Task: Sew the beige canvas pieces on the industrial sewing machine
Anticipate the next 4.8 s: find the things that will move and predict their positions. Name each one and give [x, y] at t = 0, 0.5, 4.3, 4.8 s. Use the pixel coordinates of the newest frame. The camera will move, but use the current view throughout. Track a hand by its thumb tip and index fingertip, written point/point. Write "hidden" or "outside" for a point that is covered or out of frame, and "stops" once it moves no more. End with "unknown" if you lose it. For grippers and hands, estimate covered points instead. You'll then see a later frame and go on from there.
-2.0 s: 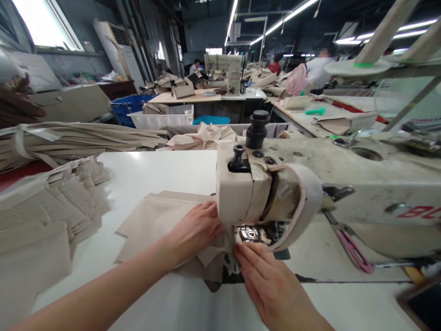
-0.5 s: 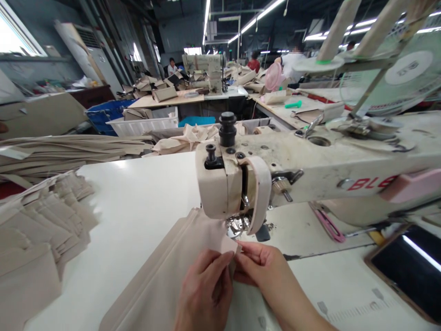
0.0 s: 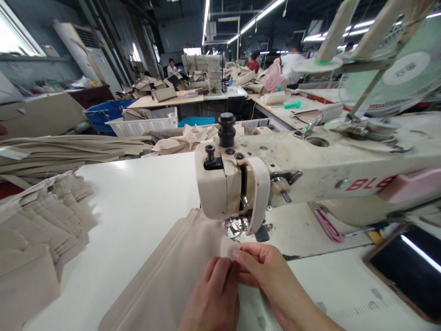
beige canvas pouch piece: [176, 274] [190, 275] [187, 215] [187, 207]
left hand: [232, 282]/[243, 276] [226, 240]/[227, 244] [217, 263]/[229, 260] unknown
right hand: [230, 255]/[227, 259] [230, 254]/[230, 246] [241, 256]/[227, 252] [248, 264]/[230, 243]

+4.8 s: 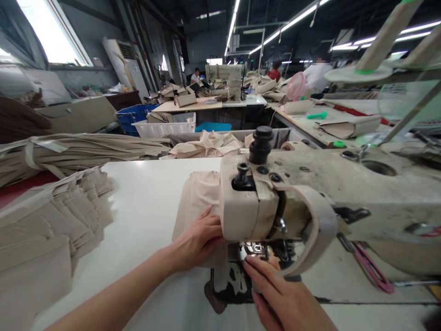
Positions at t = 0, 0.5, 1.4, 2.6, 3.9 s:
beige canvas pouch piece: [201, 217] [182, 278] [177, 270] [176, 254] [177, 241]

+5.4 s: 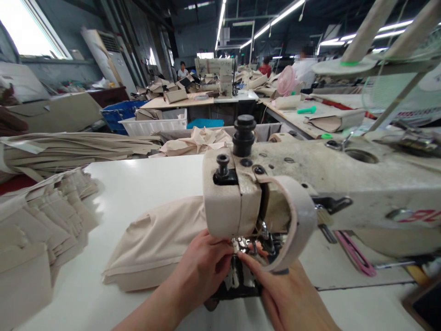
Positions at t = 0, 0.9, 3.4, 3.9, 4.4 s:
beige canvas pouch piece: [164, 244] hidden [159, 238] [162, 230] [167, 225]
right hand: [267, 279]/[239, 254] [267, 272]/[243, 254] [265, 269]/[248, 265] [255, 269]/[246, 265] [274, 278]/[246, 259]

